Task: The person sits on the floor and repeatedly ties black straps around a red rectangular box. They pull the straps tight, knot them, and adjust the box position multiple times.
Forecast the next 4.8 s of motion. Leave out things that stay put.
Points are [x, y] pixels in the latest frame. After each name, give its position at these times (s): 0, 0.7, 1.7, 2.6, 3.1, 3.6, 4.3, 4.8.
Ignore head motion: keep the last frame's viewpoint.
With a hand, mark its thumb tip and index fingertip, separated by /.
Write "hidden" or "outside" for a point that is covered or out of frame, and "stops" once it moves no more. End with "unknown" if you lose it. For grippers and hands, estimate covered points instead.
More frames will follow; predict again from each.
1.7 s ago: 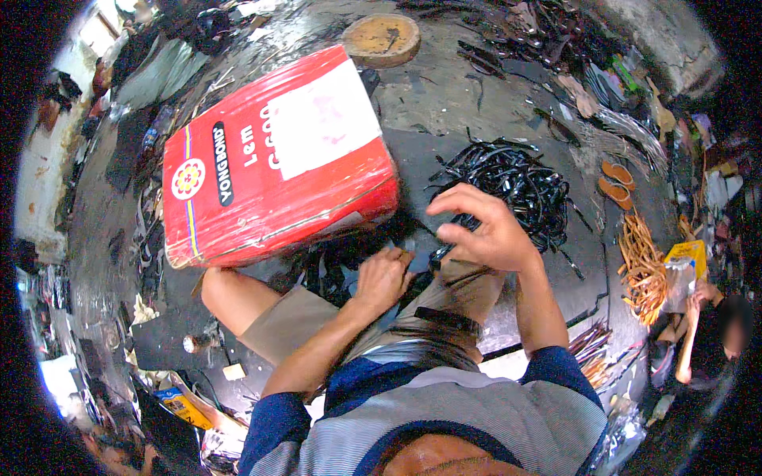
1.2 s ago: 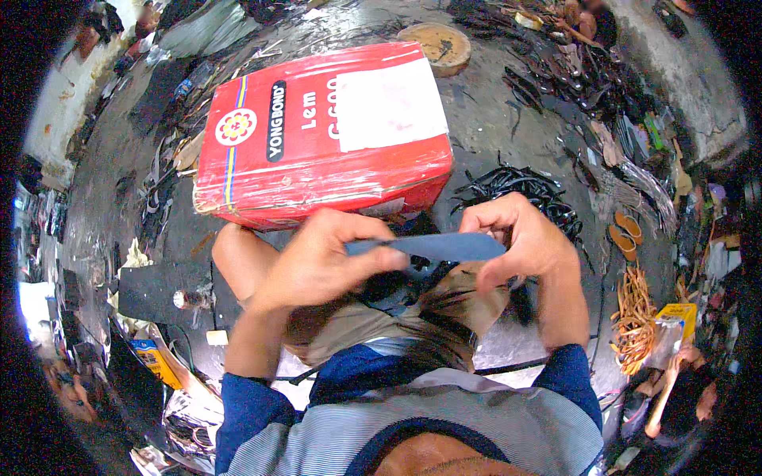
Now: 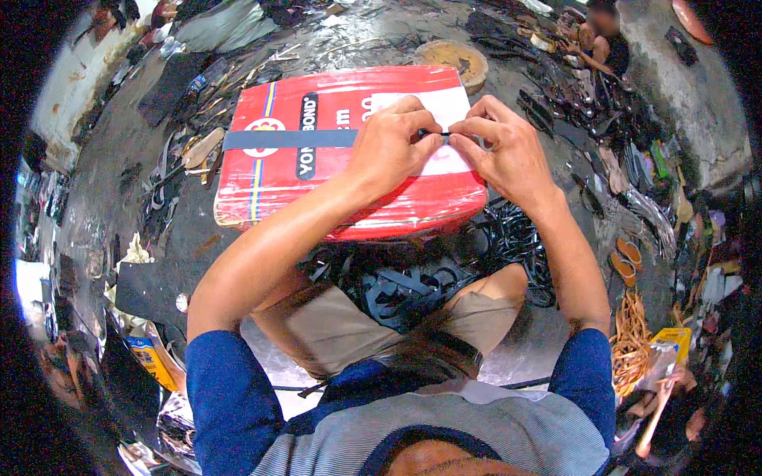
black strap: [339, 138] [332, 138] [350, 142] [335, 164] [514, 171] [466, 189] hidden hidden
black strap: hidden hidden hidden hidden hidden hidden [417, 284] [454, 259]
left hand: [439, 139]/[433, 132] [434, 135]/[430, 130] [458, 134]/[455, 135] [458, 133]/[453, 134] [464, 139]/[465, 136] [456, 144]/[471, 135] [414, 295]/[413, 285] [476, 289]/[478, 255]
right hand: [458, 142]/[459, 134] [456, 135]/[460, 129] [479, 128]/[482, 142] [452, 165]/[452, 172] [459, 229]/[462, 233] [481, 233]/[487, 232] [590, 231]/[592, 232] [461, 276]/[468, 227]

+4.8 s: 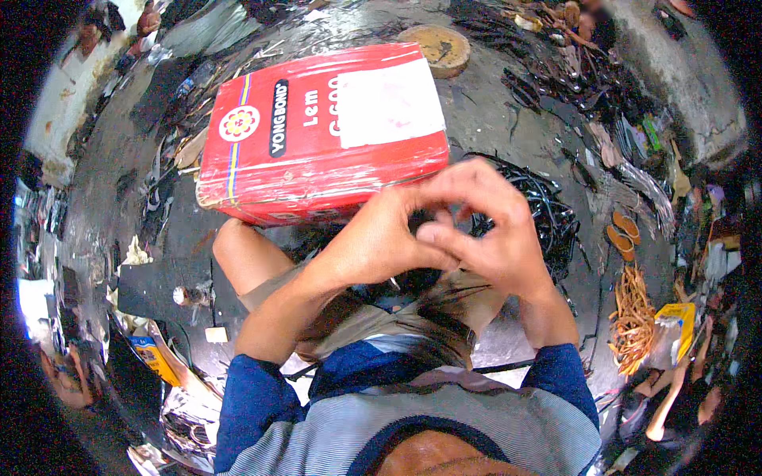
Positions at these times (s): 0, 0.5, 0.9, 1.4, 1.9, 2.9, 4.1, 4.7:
black strap: [421, 221] [364, 162] [345, 170] [276, 133] [299, 126] [303, 126] [319, 133] [313, 141]
left hand: [449, 253]/[449, 218] [407, 189]/[336, 73] [362, 225]/[325, 141] [166, 168]/[165, 169] [403, 110]/[399, 102] [401, 119]/[398, 111] [434, 105]/[428, 107] [425, 107]/[425, 105]
right hand: [427, 237]/[431, 186] [365, 179]/[365, 151] [377, 114]/[376, 93] [402, 96]/[406, 90] [414, 108]/[421, 100] [416, 117]/[422, 106] [452, 97]/[450, 114] [434, 95]/[435, 105]

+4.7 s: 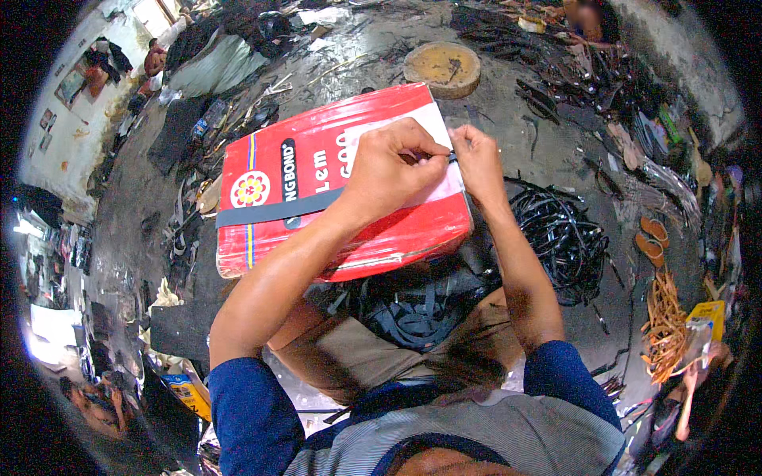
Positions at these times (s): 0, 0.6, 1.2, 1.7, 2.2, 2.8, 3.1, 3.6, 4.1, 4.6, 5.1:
black strap: [327, 200] [459, 189] [461, 205] hidden hidden hidden hidden hidden hidden hidden hidden
black strap: hidden hidden hidden hidden [438, 302] [479, 325] [442, 334] [333, 251] [285, 196] [321, 187] [318, 183]
left hand: [439, 158]/[439, 154] [437, 156]/[439, 152] [429, 170]/[450, 155] [453, 197]/[454, 153] [441, 314]/[437, 288] [476, 341]/[453, 342] [437, 344]/[424, 330] [209, 271]/[213, 278] [370, 150]/[359, 107] [420, 164]/[416, 152] [424, 167]/[421, 152]
right hand: [448, 133]/[450, 142] [468, 234]/[472, 239] [484, 238]/[488, 240] [514, 244]/[513, 244] [650, 220]/[648, 221] [471, 323]/[449, 296] [460, 340]/[451, 323] [499, 217]/[504, 208] [413, 160]/[416, 133] [439, 162]/[440, 146] [447, 164]/[441, 144]

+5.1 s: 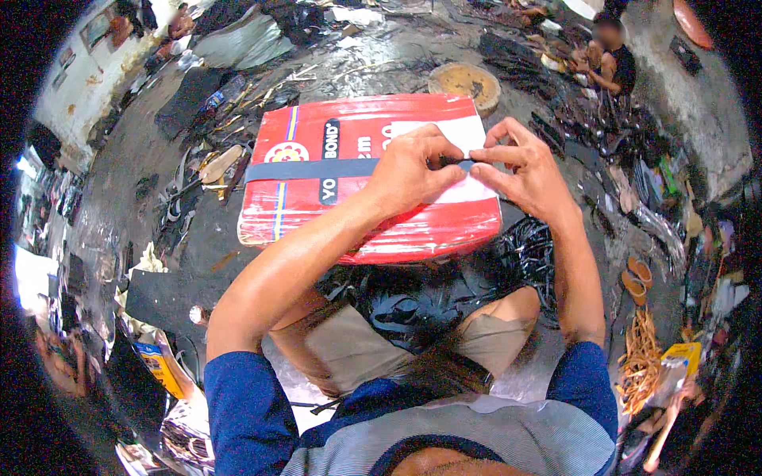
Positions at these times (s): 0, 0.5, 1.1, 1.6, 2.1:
black strap: [355, 168] [359, 170] [369, 174] [367, 174] [465, 163]
left hand: [458, 173]/[456, 159] [455, 162]/[449, 161] [475, 161]/[469, 159] [474, 158]/[470, 158] [469, 158]/[466, 160]
right hand: [480, 173]/[478, 154] [472, 159]/[480, 149] [488, 155]/[490, 169] [479, 117]/[484, 131] [459, 213]/[459, 218]

